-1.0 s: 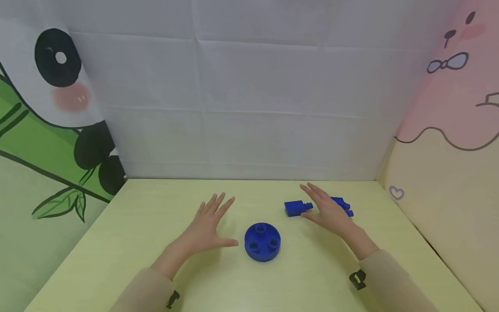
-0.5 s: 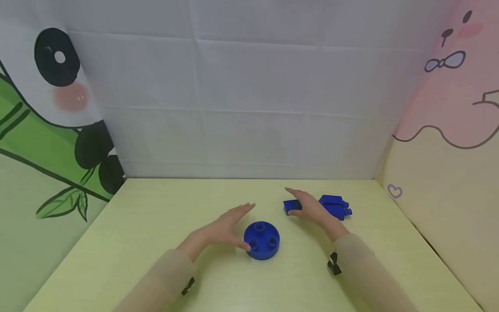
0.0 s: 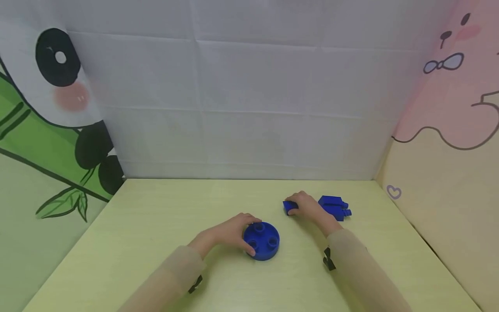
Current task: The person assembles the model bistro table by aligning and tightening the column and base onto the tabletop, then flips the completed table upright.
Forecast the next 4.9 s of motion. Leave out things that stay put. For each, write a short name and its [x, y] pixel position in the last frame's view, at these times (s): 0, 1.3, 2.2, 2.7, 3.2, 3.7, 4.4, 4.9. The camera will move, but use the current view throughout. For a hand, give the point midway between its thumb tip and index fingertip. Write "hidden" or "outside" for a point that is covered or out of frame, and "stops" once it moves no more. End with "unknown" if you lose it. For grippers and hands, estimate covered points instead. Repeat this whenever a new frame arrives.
blue threaded table leg: [294, 207] [287, 198] [276, 226] [276, 226] [277, 229] [276, 233] stops
right hand: [280, 206] [279, 191] [274, 222] [274, 221] [271, 224] [267, 232] [266, 226] [265, 227]

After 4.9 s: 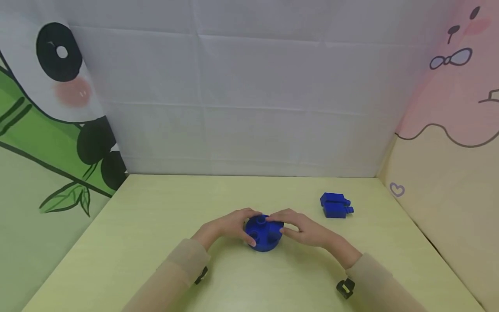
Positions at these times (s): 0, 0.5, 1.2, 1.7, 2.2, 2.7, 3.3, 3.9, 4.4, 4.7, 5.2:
right hand: [266, 224] [261, 222] [259, 211] [260, 217] [263, 216] [267, 215] [271, 217] [272, 223] [270, 221] [272, 225] [272, 225]

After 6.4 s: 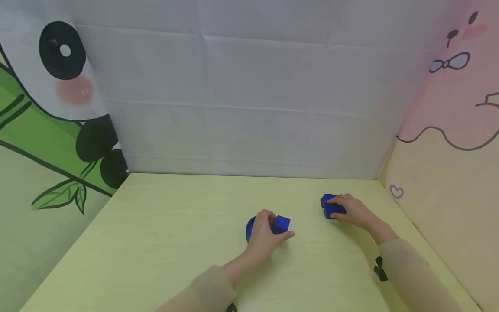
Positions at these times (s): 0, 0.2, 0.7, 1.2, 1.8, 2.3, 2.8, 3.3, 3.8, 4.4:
round blue tabletop with three sockets: [262, 232] [262, 231] [265, 227] [269, 225] [272, 224] [272, 222] stops
blue threaded table leg: [280, 226] [280, 225] [280, 223] [279, 223] [273, 224] [264, 221] [260, 218] [262, 215] stops
blue threaded table leg: [336, 211] [336, 210] [335, 210] [336, 200] [324, 191] [300, 196] [289, 209] [292, 212] stops
left hand: [277, 223] [277, 222] [277, 221] [273, 222] [265, 223] [258, 218] [251, 211] [256, 211] [256, 214] [256, 215]
right hand: [322, 209] [320, 208] [321, 206] [321, 193] [316, 183] [299, 193] [288, 208] [288, 212] [287, 215] [287, 206]

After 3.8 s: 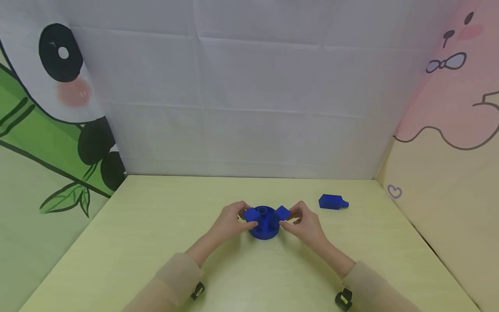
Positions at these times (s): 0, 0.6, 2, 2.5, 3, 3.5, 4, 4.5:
right hand: [278, 218] [278, 210] [268, 213] [270, 214] [267, 212] [268, 210] [267, 203] [265, 206]

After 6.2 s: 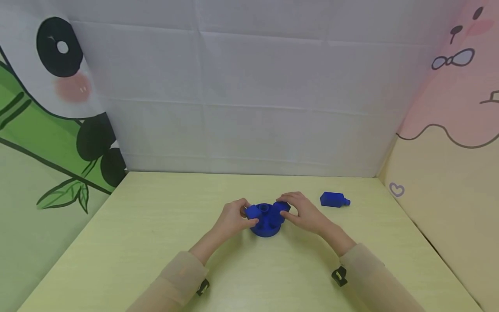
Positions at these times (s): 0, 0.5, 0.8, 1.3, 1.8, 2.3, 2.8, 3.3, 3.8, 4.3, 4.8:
blue threaded table leg: [255, 215] [255, 215] [255, 215] [254, 215] [254, 215] [254, 215] [251, 212] [253, 208] [258, 202] stops
blue threaded table leg: [280, 211] [281, 213] [281, 213] [280, 214] [280, 214] [280, 216] [276, 222] [268, 226] [263, 223] stops
blue threaded table leg: [334, 199] [334, 199] [334, 199] [334, 199] [334, 199] [334, 199] [334, 199] [332, 199] [331, 199] [328, 196] [321, 184]
left hand: [248, 215] [248, 215] [248, 215] [248, 215] [248, 215] [248, 214] [243, 209] [245, 202] [250, 194] [246, 191] [252, 208]
right hand: [271, 207] [272, 210] [271, 208] [273, 213] [274, 213] [288, 202] [311, 193] [317, 195] [318, 196] [317, 192] [313, 179]

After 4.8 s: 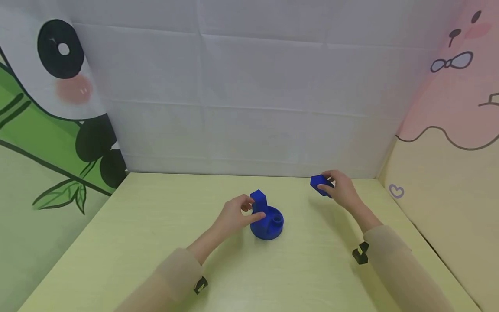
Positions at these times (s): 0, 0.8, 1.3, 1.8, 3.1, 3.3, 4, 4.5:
blue threaded table leg: [259, 202] [260, 201] [264, 201] [267, 201] stops
blue threaded table leg: [322, 185] [301, 187] [284, 204] [277, 215] [282, 213] [281, 213] [283, 213] [284, 215]
left hand: [253, 209] [257, 219] [254, 216] [250, 213] stops
right hand: [313, 180] [298, 181] [282, 199] [273, 210] [271, 208] [270, 208] [275, 206] [275, 209]

